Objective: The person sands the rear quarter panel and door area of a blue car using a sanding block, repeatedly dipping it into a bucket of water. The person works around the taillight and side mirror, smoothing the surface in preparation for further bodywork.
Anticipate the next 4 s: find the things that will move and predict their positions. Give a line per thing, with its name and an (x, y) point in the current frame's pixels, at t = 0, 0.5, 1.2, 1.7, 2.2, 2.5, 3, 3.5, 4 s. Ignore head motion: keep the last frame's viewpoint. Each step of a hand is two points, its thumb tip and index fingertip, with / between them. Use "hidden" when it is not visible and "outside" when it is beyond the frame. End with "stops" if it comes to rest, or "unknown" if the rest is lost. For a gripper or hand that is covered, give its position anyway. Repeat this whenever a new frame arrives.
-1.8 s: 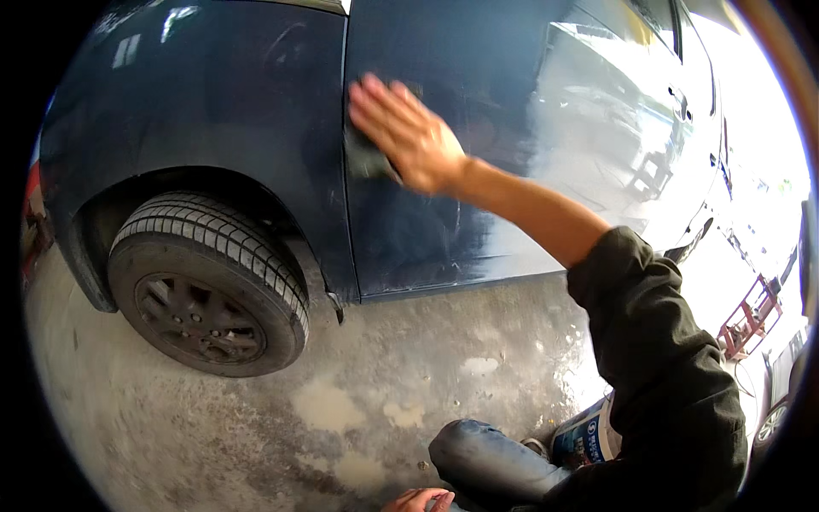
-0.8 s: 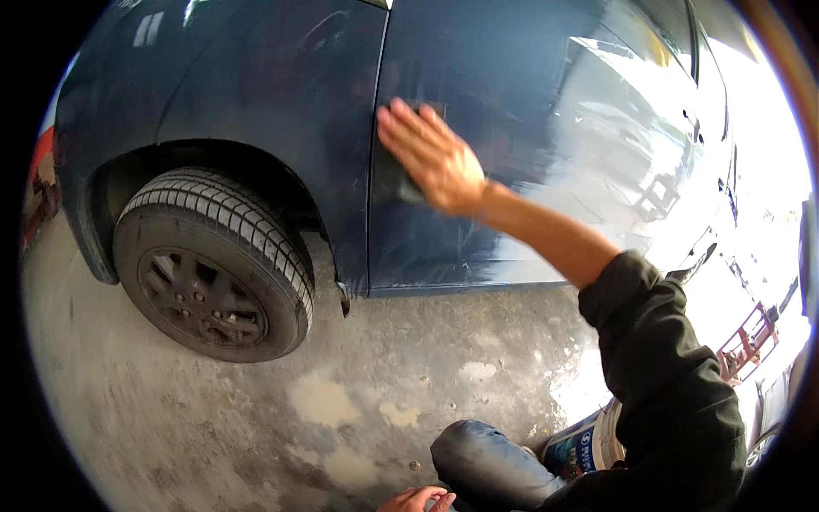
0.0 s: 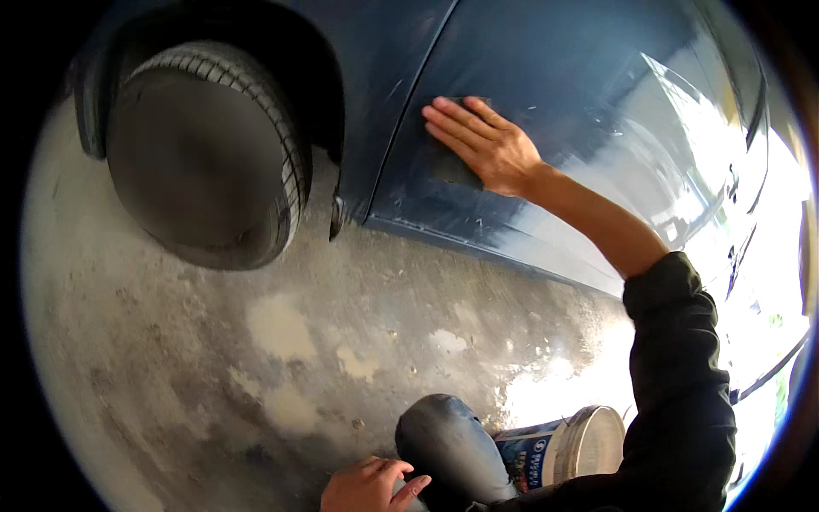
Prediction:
dark sandpaper sanding pad: (458, 147) (458, 229) (493, 244) (484, 245) (619, 408) (620, 381) (620, 323) (608, 244) (497, 248)
left hand: (428, 476)/(410, 472) (438, 475)/(414, 468) (437, 481)/(412, 464) (431, 483)/(413, 464) (410, 475)/(401, 459) (409, 475)/(398, 462) (426, 479)/(396, 468) (449, 477)/(419, 466) (447, 476)/(425, 466)
right hand: (461, 158)/(426, 128) (457, 227)/(424, 216) (491, 238)/(463, 232) (485, 239)/(462, 231) (622, 405)/(613, 402) (544, 460)/(536, 462) (564, 450)/(555, 453) (623, 241)/(600, 236) (508, 246)/(471, 233)

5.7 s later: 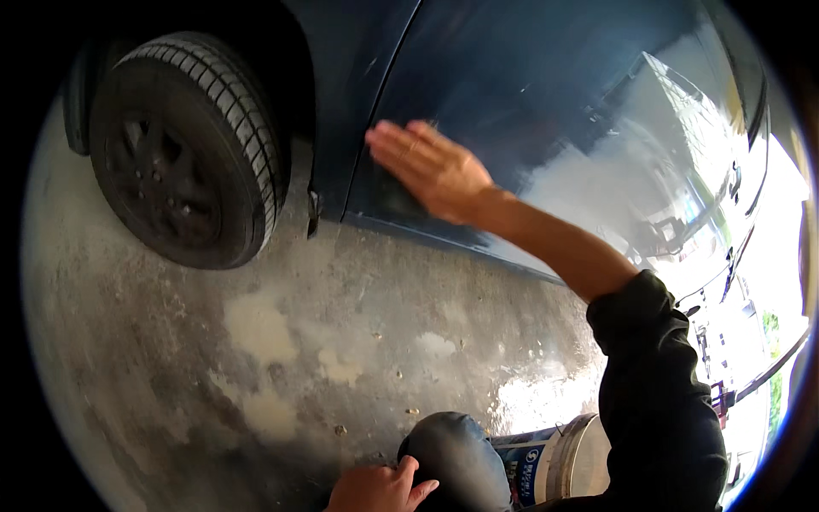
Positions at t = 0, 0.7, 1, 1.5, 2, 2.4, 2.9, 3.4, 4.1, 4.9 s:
dark sandpaper sanding pad: (402, 177) (441, 58) (453, 18) (455, 8) (428, 85) (438, 68) (429, 170) (407, 216) (433, 237) (488, 241)
left hand: (434, 479)/(410, 468) (421, 477)/(401, 465) (415, 476)/(396, 463) (410, 475)/(391, 460) (413, 475)/(395, 461) (420, 476)/(400, 463) (423, 478)/(399, 465) (438, 483)/(407, 471) (427, 481)/(405, 467) (426, 482)/(405, 468)
right hand: (408, 174)/(376, 144) (441, 56)/(429, 11) (452, 22)/outside (458, 0)/outside (431, 93)/(418, 40) (439, 82)/(415, 37) (429, 170)/(388, 161) (409, 212)/(375, 202) (441, 240)/(405, 222) (488, 244)/(457, 219)

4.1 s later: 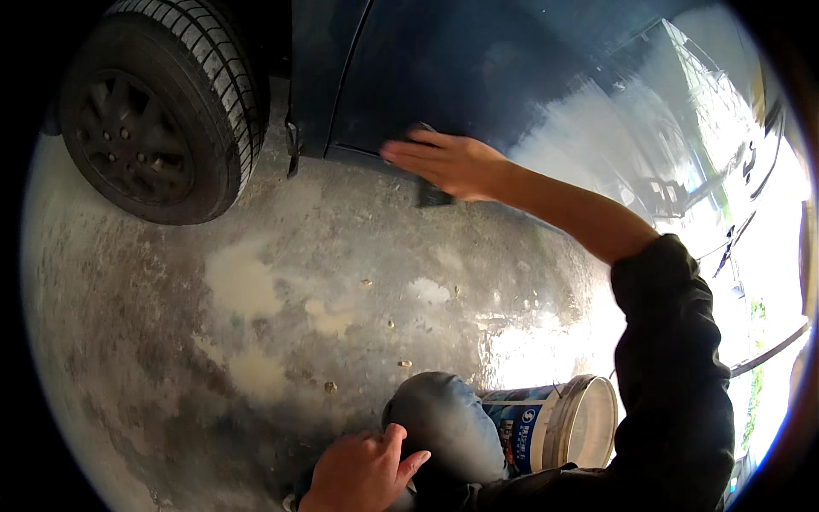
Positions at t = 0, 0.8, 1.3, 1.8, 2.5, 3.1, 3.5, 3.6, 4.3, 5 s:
dark sandpaper sanding pad: (434, 175) (496, 183) (505, 166) (456, 131) (409, 53) (403, 144) (411, 54) (419, 170) (543, 302) (543, 304)
left hand: (426, 453)/(402, 436) (425, 453)/(402, 436) (413, 448)/(389, 438) (410, 451)/(388, 437) (392, 446)/(374, 430) (401, 447)/(386, 433) (402, 438)/(380, 422) (399, 394)/(382, 362) (548, 141)/(539, 87) (407, 116)/(459, 104)
right hand: (443, 180)/(403, 158) (495, 186)/(462, 157) (497, 168)/(482, 128) (462, 136)/(449, 85) (409, 68)/(406, 8) (405, 140)/(377, 100) (412, 83)/(385, 33) (415, 163)/(382, 127) (538, 309)/(529, 283) (539, 310)/(529, 286)

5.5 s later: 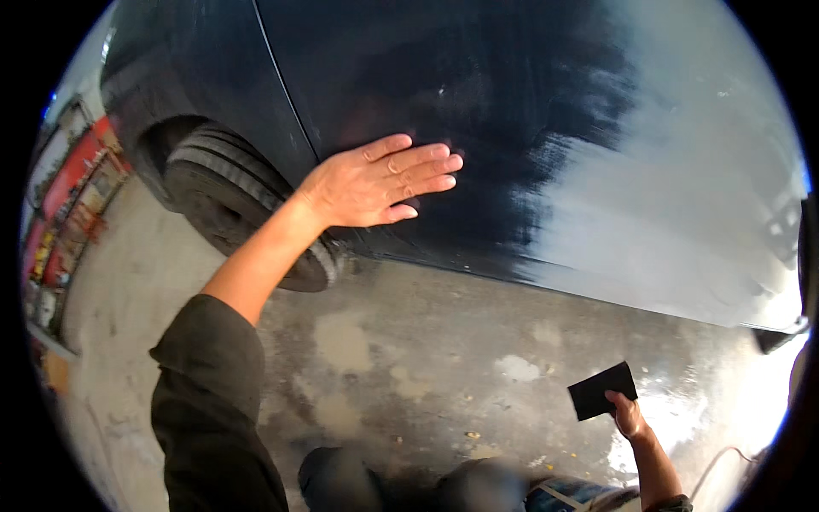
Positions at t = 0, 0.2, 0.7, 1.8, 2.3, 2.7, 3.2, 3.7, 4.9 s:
dark sandpaper sanding pad: (601, 390) (651, 452) hidden (686, 246) (526, 291) (470, 251) (482, 265) (420, 239) (379, 100)
left hand: (410, 211)/(455, 173) (403, 223)/(420, 176) (459, 168)/(421, 95) (410, 364)/(405, 334) (364, 424)/(375, 420) (377, 423)/(381, 415) (333, 448)/(337, 433) (327, 463)/(328, 450) (371, 496)/(370, 480)
right hand: (610, 398)/(602, 394) (666, 449)/(650, 439) (587, 497)/(576, 494) (707, 240)/(676, 225) (541, 290)/(498, 274) (501, 263)/(441, 248) (487, 263)/(456, 257) (433, 234)/(383, 229) (409, 125)/(364, 66)

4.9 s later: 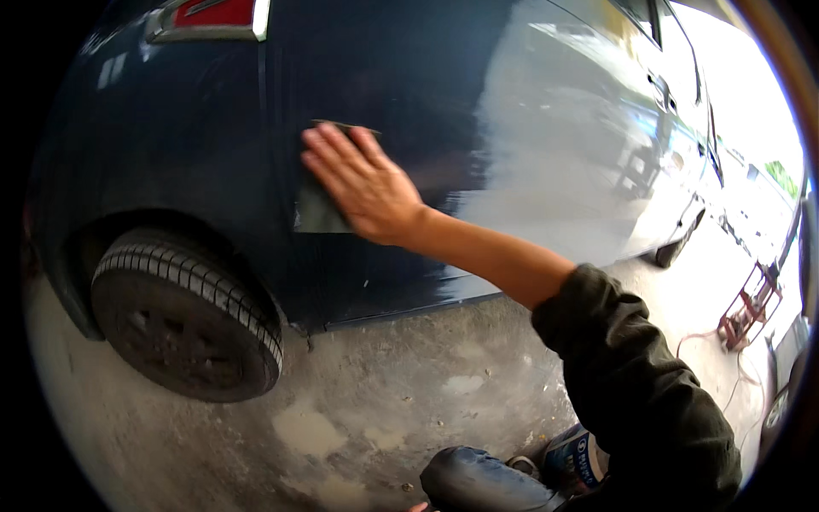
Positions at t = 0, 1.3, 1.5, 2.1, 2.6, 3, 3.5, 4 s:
dark sandpaper sanding pad: (329, 187) (341, 253) (297, 306) (296, 267) (253, 117) outside outside outside
left hand: (437, 510)/(424, 502) outside/(401, 509) (327, 429)/(286, 387) (284, 258)/(298, 270) (234, 96)/(251, 126) (185, 15)/outside stops
right hand: (350, 203)/(318, 160) (356, 258)/(314, 229) (312, 326)/(310, 301) (288, 154)/(286, 161) (232, 55)/(230, 82) outside outside outside

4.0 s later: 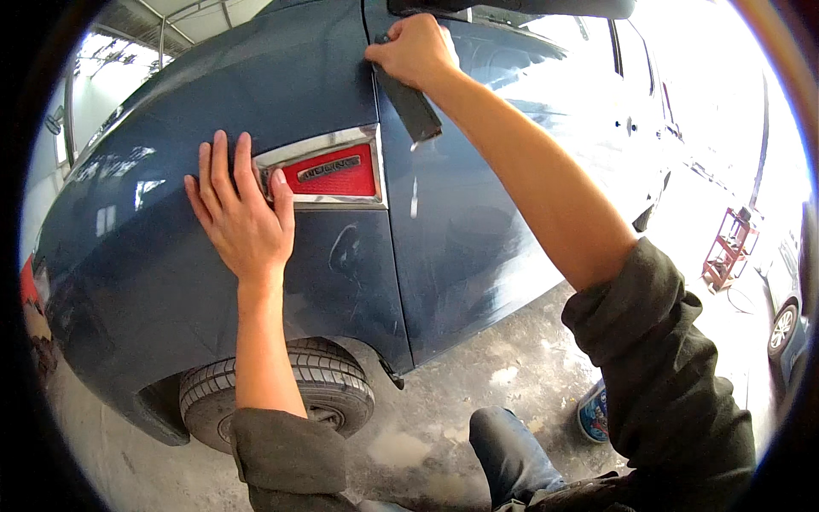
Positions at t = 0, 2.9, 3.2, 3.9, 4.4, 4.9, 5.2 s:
dark sandpaper sanding pad: (408, 95) (426, 357) (429, 376) (422, 309) (416, 249) (411, 247) (415, 254)
right hand: (368, 53)/(392, 53) (417, 348)/(422, 348) (422, 369)/(427, 369) (403, 286)/(412, 287) (393, 212)/(403, 211) (393, 211)/(402, 210) (403, 217)/(413, 216)

